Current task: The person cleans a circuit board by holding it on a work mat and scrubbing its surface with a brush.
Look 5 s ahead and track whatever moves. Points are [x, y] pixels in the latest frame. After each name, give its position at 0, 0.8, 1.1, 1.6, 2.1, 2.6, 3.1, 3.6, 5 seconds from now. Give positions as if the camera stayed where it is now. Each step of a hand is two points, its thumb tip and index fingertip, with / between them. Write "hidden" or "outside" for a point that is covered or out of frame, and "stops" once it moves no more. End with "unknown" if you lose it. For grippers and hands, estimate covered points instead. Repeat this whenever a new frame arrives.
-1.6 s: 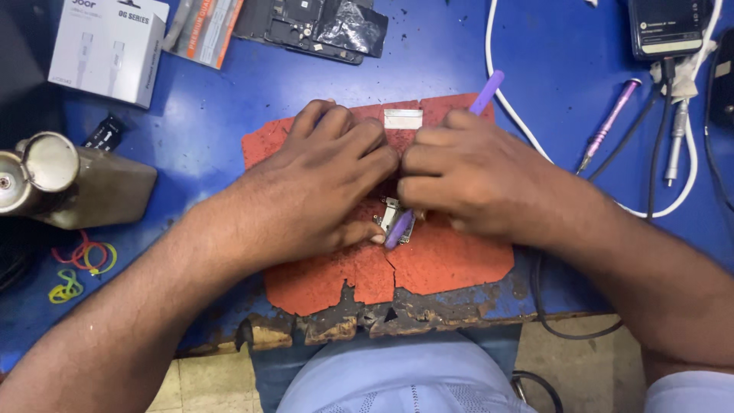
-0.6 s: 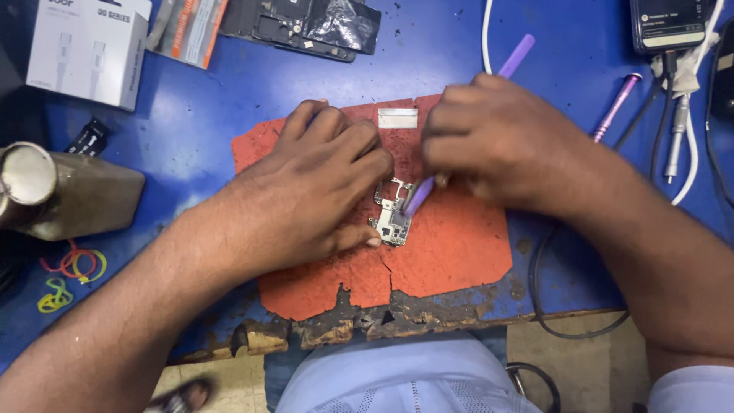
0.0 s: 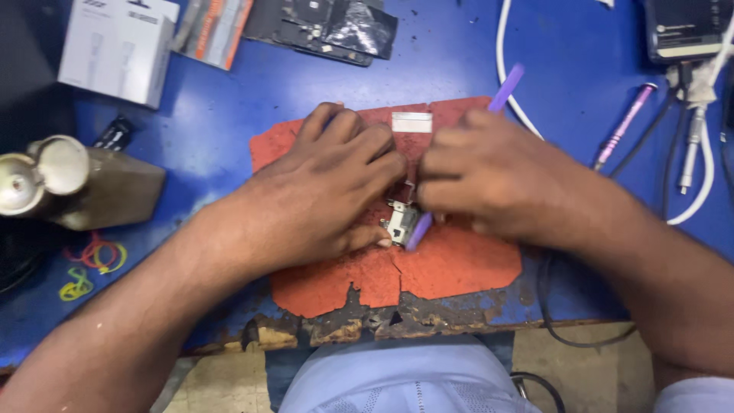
purple toothbrush: [464, 157] [480, 122] [478, 130] [480, 128] [466, 142] [455, 159] [465, 155] [474, 134] [477, 125]
right hand: [458, 206]/[443, 195] [458, 182]/[443, 170] [458, 181]/[445, 173] [451, 192]/[441, 186] [447, 199]/[432, 192] [464, 208]/[443, 196] [458, 195]/[440, 189] [461, 196]/[447, 188] [456, 191]/[445, 187]

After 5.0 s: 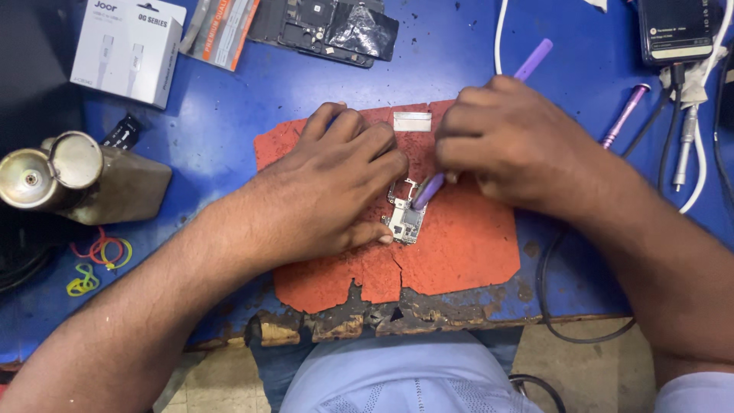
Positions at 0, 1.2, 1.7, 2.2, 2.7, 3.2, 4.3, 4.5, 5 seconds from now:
purple toothbrush: [482, 124] [465, 145] [480, 128] [475, 137] [465, 154] [468, 151] [480, 127] [474, 137] [454, 166]
right hand: [461, 189]/[451, 184] [451, 184]/[441, 179] [462, 190]/[442, 182] [460, 197]/[439, 193] [454, 208]/[438, 200] [460, 194]/[447, 189] [458, 185]/[446, 181] [453, 195]/[439, 190] [450, 199]/[440, 195]

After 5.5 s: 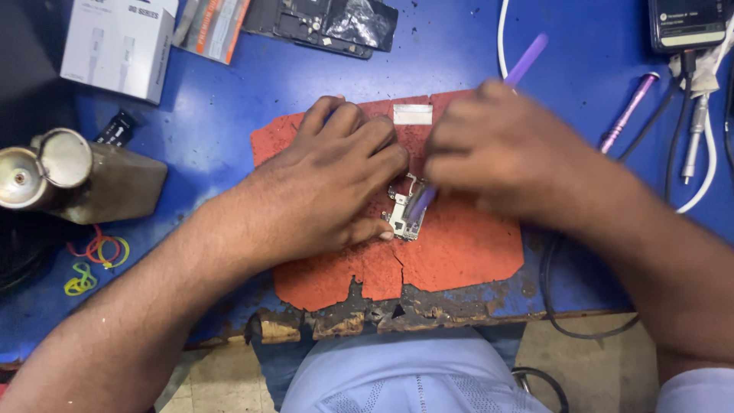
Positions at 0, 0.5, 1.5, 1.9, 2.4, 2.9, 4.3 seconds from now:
purple toothbrush: [477, 127] [487, 120] [476, 137] [477, 128] [462, 148] [475, 140] [478, 138]

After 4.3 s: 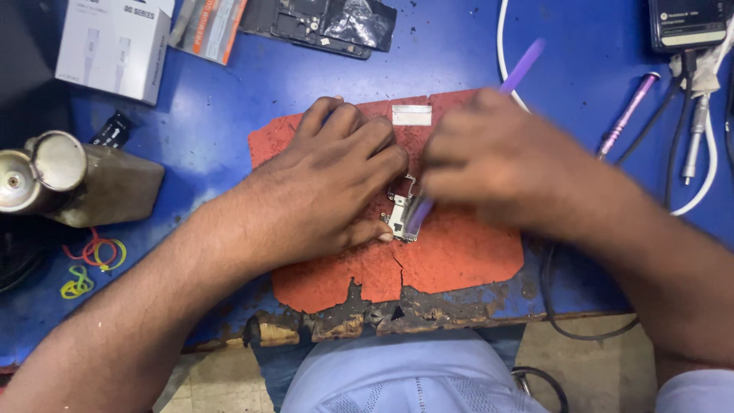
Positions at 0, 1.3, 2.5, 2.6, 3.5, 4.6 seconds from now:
purple toothbrush: [475, 138] [476, 129] [479, 117] [462, 143] [455, 155] [481, 118]
left hand: [374, 233]/[389, 167] [373, 230]/[387, 166] [374, 233]/[386, 169] [374, 234]/[389, 165] [375, 203]/[385, 166] [375, 202]/[386, 166]

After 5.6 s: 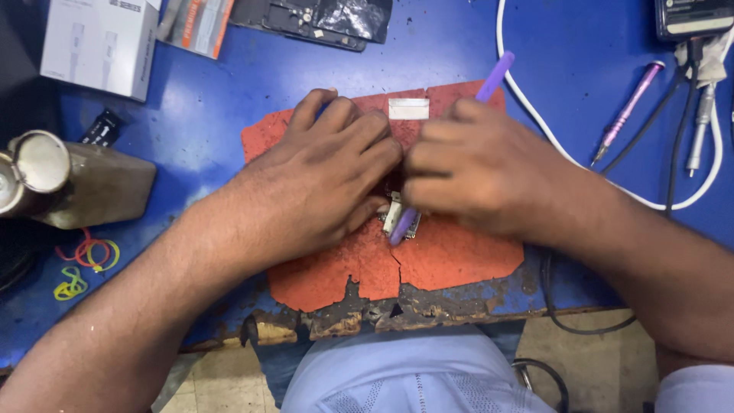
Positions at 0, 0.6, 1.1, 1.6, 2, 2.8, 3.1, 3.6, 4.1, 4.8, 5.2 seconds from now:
purple toothbrush: [452, 148] [458, 139] [459, 148] [483, 110] [462, 141] [471, 134] [466, 140] [482, 118] [477, 125] [472, 130] [470, 124]
right hand: [440, 193]/[434, 186] [443, 198]/[436, 190] [449, 188]/[439, 182] [456, 175]/[446, 168] [456, 193]/[439, 189] [456, 188]/[447, 179] [459, 188]/[446, 182] [462, 184]/[445, 177] [447, 192]/[430, 186] [452, 181]/[441, 175] [445, 183]/[437, 179]

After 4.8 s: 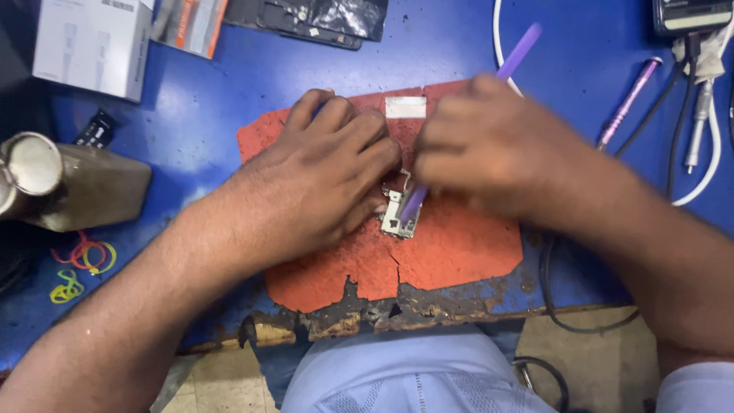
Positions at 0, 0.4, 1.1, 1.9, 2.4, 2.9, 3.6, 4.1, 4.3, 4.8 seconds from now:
purple toothbrush: [470, 125] [468, 119] [471, 113] [474, 115] [454, 145] [472, 121] [456, 145] [473, 123] [480, 114] [455, 144]
right hand: [450, 177]/[439, 172] [443, 180]/[434, 175] [448, 170]/[439, 167] [446, 181]/[437, 175] [447, 189]/[437, 184] [451, 178]/[437, 171] [446, 195]/[434, 189] [457, 176]/[439, 171] [448, 183]/[440, 175] [445, 195]/[436, 190]

